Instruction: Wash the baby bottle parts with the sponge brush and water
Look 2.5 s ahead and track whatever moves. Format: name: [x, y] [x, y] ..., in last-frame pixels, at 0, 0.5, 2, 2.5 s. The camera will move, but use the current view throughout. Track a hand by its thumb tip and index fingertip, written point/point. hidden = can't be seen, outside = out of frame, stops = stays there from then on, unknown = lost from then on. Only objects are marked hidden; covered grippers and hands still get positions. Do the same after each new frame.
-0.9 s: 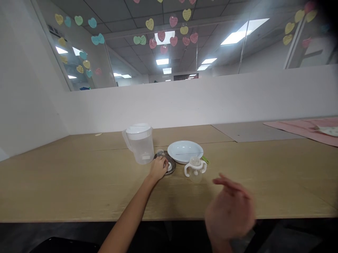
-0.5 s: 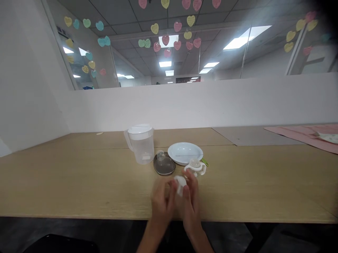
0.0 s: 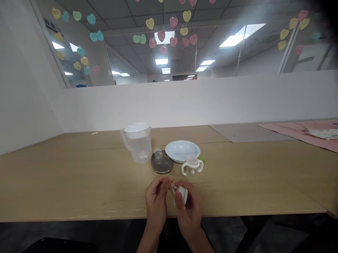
bottle nipple with white screw collar: [181, 193] [193, 187] [188, 158] [188, 159]
clear baby bottle with white handles: [192, 167] [192, 167] [185, 168] [185, 168]
left hand: [169, 179]/[170, 187] [179, 183]/[181, 179] [187, 172]/[184, 154] [187, 171]/[184, 156]
right hand: [177, 193]/[175, 187] [186, 184]/[188, 177] [188, 161]/[189, 154] [192, 160]/[187, 156]

